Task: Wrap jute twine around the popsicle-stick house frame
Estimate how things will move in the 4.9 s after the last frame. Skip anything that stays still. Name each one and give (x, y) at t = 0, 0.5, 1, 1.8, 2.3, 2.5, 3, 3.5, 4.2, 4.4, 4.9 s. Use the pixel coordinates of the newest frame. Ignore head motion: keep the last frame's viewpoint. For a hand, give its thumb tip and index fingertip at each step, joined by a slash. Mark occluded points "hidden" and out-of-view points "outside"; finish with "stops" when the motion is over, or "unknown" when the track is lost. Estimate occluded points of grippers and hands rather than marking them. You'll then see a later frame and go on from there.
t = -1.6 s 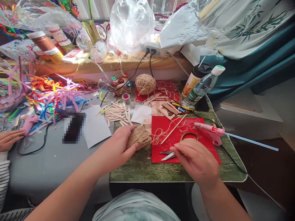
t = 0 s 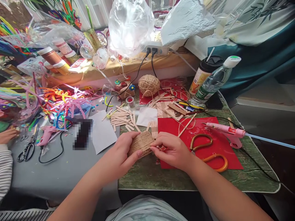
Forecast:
twine-wrapped popsicle-stick frame: (142, 145) (139, 146) (138, 146) (137, 146) (135, 148) (136, 149) (134, 148) (136, 145) (133, 150) stops
left hand: (140, 151)/(142, 135) (135, 153)/(138, 136) (133, 154)/(136, 136) (134, 156)/(127, 137) (128, 160)/(129, 138) (134, 163)/(133, 136) (133, 158)/(128, 137) (130, 159)/(128, 144) (123, 171)/(121, 151) (109, 141)/(113, 138) (115, 141)/(108, 146)
right hand: (153, 149)/(154, 151) (156, 148)/(156, 148) (154, 149)/(156, 151) (156, 151)/(150, 150) (152, 151)/(146, 151) (151, 152)/(144, 152) (151, 154)/(148, 155) (150, 156)/(149, 151) (148, 160)/(141, 148) (149, 159)/(142, 148) (149, 158)/(142, 149)

